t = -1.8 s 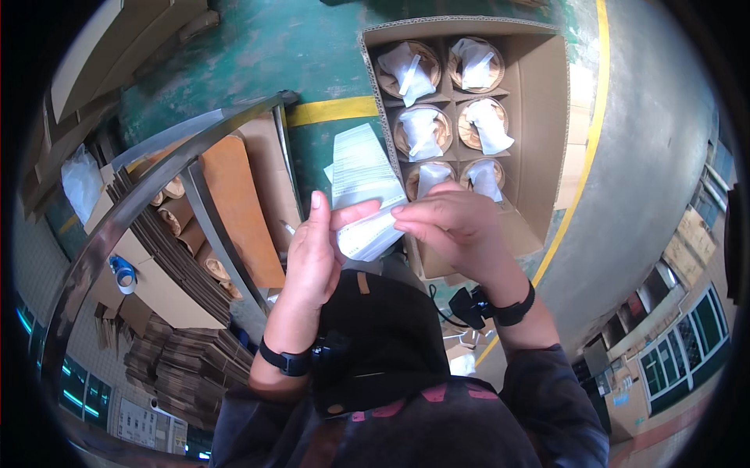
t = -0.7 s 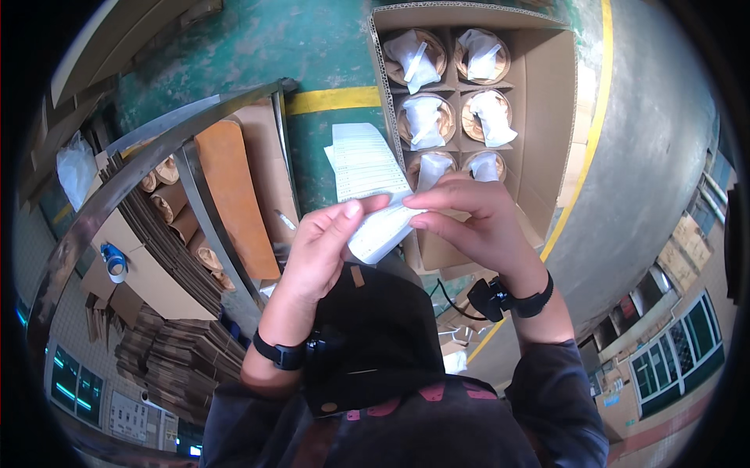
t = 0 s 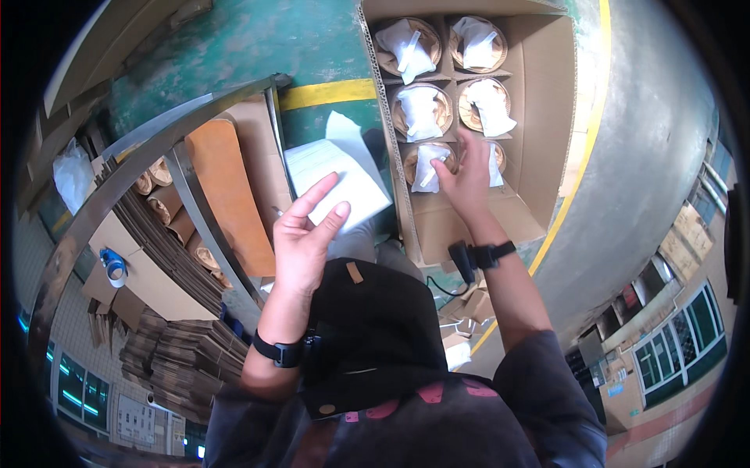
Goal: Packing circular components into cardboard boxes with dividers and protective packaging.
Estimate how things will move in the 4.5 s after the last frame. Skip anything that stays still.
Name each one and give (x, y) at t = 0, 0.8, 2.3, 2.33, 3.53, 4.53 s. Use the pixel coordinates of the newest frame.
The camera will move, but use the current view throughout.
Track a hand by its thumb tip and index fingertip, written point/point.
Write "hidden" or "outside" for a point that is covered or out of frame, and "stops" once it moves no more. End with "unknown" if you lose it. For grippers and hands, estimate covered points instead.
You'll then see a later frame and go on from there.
white label strip: (337, 178) (379, 193) (346, 203) (353, 212) (505, 224) (505, 224)
bunch of rings in clear bags: hidden hidden hidden hidden (460, 256) (473, 275)
left hand: (344, 206)/(335, 178) (331, 200)/(376, 209) (346, 235)/(347, 228) (362, 241)/(363, 234) (453, 258)/(445, 249) (480, 271)/(482, 245)
right hand: (440, 162)/(453, 147) (420, 239)/(408, 227) (518, 194)/(520, 184) (527, 209)/(527, 200) (459, 258)/(473, 252) (529, 262)/(523, 250)

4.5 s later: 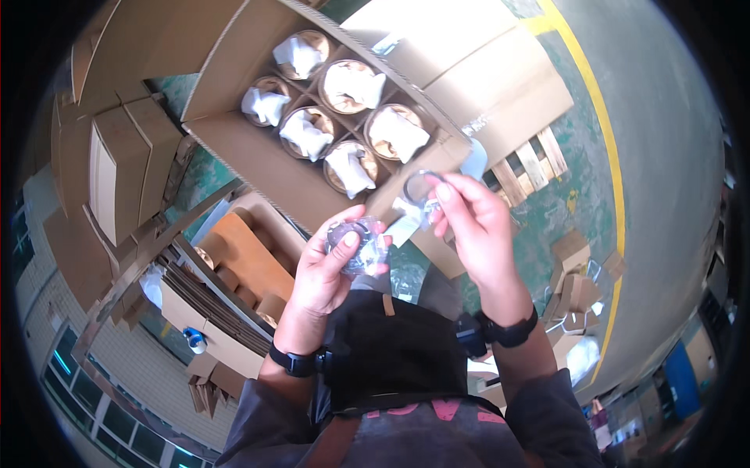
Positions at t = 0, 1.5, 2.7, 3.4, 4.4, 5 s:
bunch of rings in clear bags: (357, 246) (292, 151) (351, 198) hidden hidden hidden
ring in a clear bag: (422, 191) (271, 75) (271, 75) (271, 75) hidden hidden
left hand: (352, 237)/(360, 209) (283, 131)/(296, 133) (355, 191)/(355, 185) (410, 232)/(411, 203) (404, 401)/(404, 402) (409, 385)/(411, 375)
right hand: (438, 193)/(429, 183) (282, 117)/(285, 124) (339, 182)/(343, 185) (421, 242)/(420, 243) (559, 256)/(558, 257) (352, 334)/(345, 323)

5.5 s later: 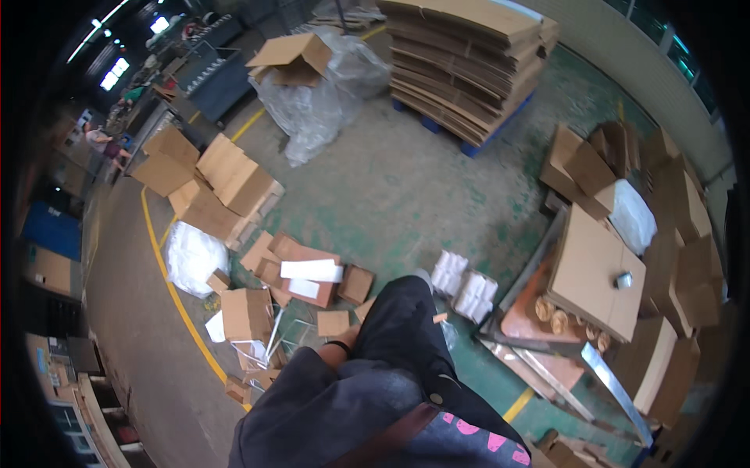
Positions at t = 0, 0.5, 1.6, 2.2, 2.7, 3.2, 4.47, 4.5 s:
stack of cardboard sheets: (614, 146) (614, 146) (614, 146) (621, 150) (642, 118) (693, 164) (276, 430) (287, 442)
single cardboard sheet: hidden hidden hidden hidden (644, 117) (697, 153) (260, 423) (271, 436)
left hand: (366, 327)/(366, 325) (368, 209)/(370, 206) (585, 127)/(582, 135) (606, 133)/(605, 149) (615, 109)/(621, 125) (608, 157)/(597, 173) (341, 345)/(308, 370) (343, 357)/(311, 382)
right hand: (474, 399)/(474, 401) (476, 274)/(475, 277) (618, 178)/(622, 190) (619, 137)/(620, 139) (633, 104)/(639, 105) (641, 104)/(654, 100) (233, 244)/(242, 275) (232, 258)/(243, 288)

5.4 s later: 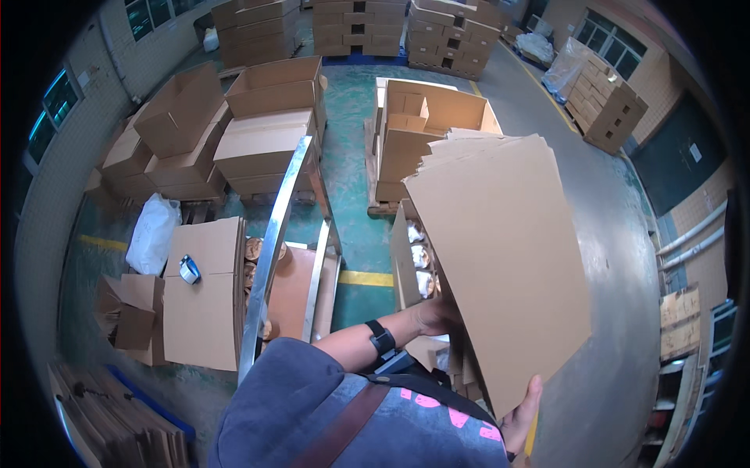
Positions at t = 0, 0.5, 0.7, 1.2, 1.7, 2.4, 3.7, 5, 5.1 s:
cardboard box with dividers: (416, 263) (416, 263) (416, 263) (416, 263) (416, 263) (416, 263) (432, 262) (427, 265) (412, 271)
stack of cardboard sheets: (504, 263) (450, 122) (419, 106) (404, 109) (424, 118) stops
single cardboard sheet: (506, 263) (453, 123) (422, 110) (405, 116) (423, 107) (443, 255) hidden hidden hidden
left hand: (461, 311)/(482, 304) (437, 154)/(449, 151) (410, 134)/(419, 134) (393, 150)/(387, 159) (395, 148)/(388, 156) (424, 226)/(426, 218) (428, 284)/(426, 250) (425, 259)/(440, 247) (416, 254)/(428, 241)
right hand: (539, 378)/(528, 360) (507, 167)/(495, 168) (469, 136)/(461, 141) (439, 126)/(441, 132) (460, 132)/(460, 135) (437, 300)/(442, 306) (435, 293)/(437, 286) (412, 388)/(409, 392) (364, 428)/(358, 431)

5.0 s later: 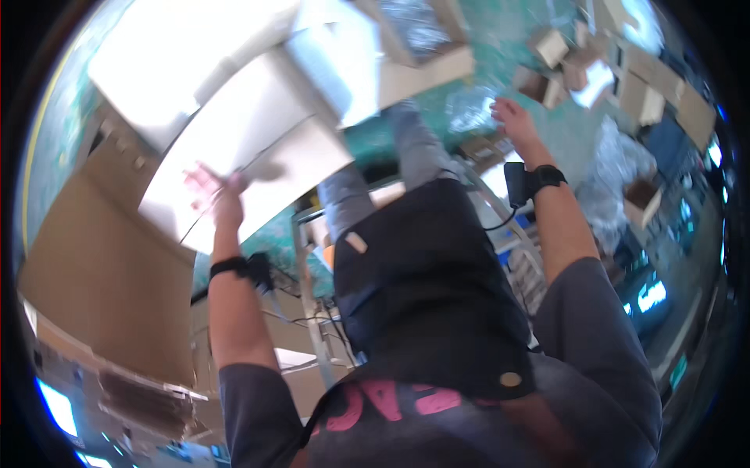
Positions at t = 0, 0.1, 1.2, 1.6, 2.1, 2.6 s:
cardboard box with dividers: (246, 152) (265, 147) (249, 99) (216, 95) (237, 94) (260, 126)
blue tape dispenser: (416, 326) (416, 326) (416, 326) (416, 326) (408, 333) (444, 312)
left hand: (242, 165)/(200, 157) (240, 172)/(204, 172) (261, 75)/(264, 87) (220, 83)/(185, 84) (256, 89)/(213, 81) (290, 141)/(256, 106)
right hand: (497, 107)/(497, 103) (543, 161)/(543, 161) (434, 290)/(425, 286) (418, 330)/(427, 334) (399, 331)/(404, 334) (431, 298)/(426, 298)

